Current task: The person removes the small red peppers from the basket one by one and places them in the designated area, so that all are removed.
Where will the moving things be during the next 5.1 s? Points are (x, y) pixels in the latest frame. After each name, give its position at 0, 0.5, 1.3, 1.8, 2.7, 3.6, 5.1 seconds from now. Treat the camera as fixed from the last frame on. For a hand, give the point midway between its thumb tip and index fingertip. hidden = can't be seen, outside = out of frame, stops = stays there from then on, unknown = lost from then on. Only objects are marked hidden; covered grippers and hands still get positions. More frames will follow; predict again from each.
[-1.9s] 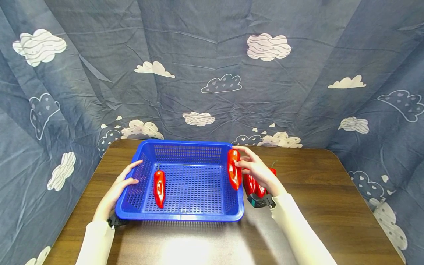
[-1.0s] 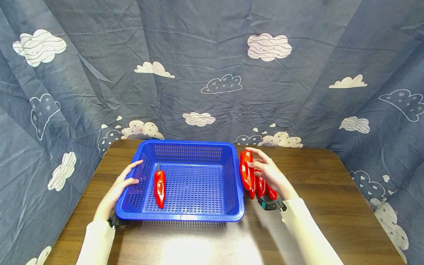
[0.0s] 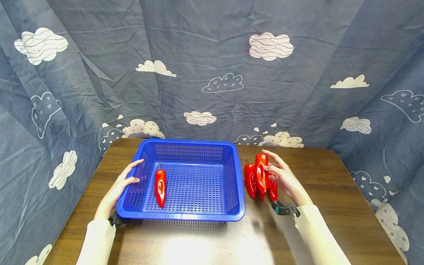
small red pepper: (262, 172) (268, 173) (280, 176) (286, 180) (288, 183) (284, 185) (283, 186)
right hand: (268, 158) (276, 159) (287, 164) (291, 166) (293, 169) (289, 172) (291, 175)

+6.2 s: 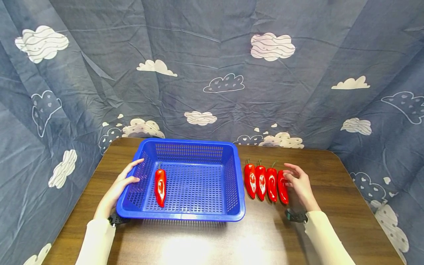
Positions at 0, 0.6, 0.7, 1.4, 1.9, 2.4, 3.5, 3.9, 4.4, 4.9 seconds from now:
right hand: (291, 168) (277, 164) (274, 163) (259, 159) (247, 158) (237, 158) (215, 159) (206, 162) (199, 163) (193, 166)

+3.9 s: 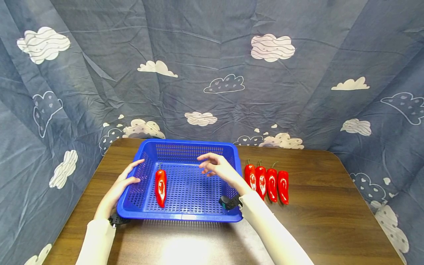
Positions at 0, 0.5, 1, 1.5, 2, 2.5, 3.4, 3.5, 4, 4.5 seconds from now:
right hand: (207, 162) (200, 163) (194, 166) (189, 170) (184, 170) (177, 172) (169, 178) stops

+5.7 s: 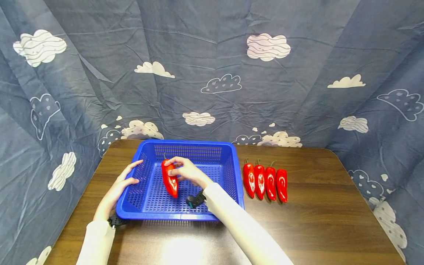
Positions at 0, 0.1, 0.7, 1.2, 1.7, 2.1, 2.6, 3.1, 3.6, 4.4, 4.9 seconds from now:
small red pepper: (170, 178) (171, 178) (179, 176) (187, 174) (198, 172) (207, 172) (215, 172) (221, 171) (228, 170) (239, 170) (247, 171)
right hand: (174, 170) (175, 169) (183, 167) (191, 164) (203, 163) (212, 162) (219, 162) (227, 161) (233, 160) (246, 159) (254, 161)

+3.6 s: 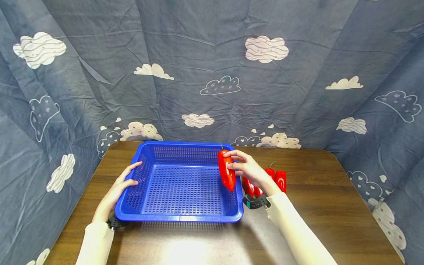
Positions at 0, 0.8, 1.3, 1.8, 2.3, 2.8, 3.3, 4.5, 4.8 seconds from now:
small red pepper: (227, 171) (238, 171) (246, 172) (255, 175) (261, 179) (268, 182) (276, 183) (294, 188) (294, 190)
right hand: (232, 161) (245, 161) (253, 162) (261, 165) (266, 169) (273, 171) (281, 173) (299, 178) (299, 179)

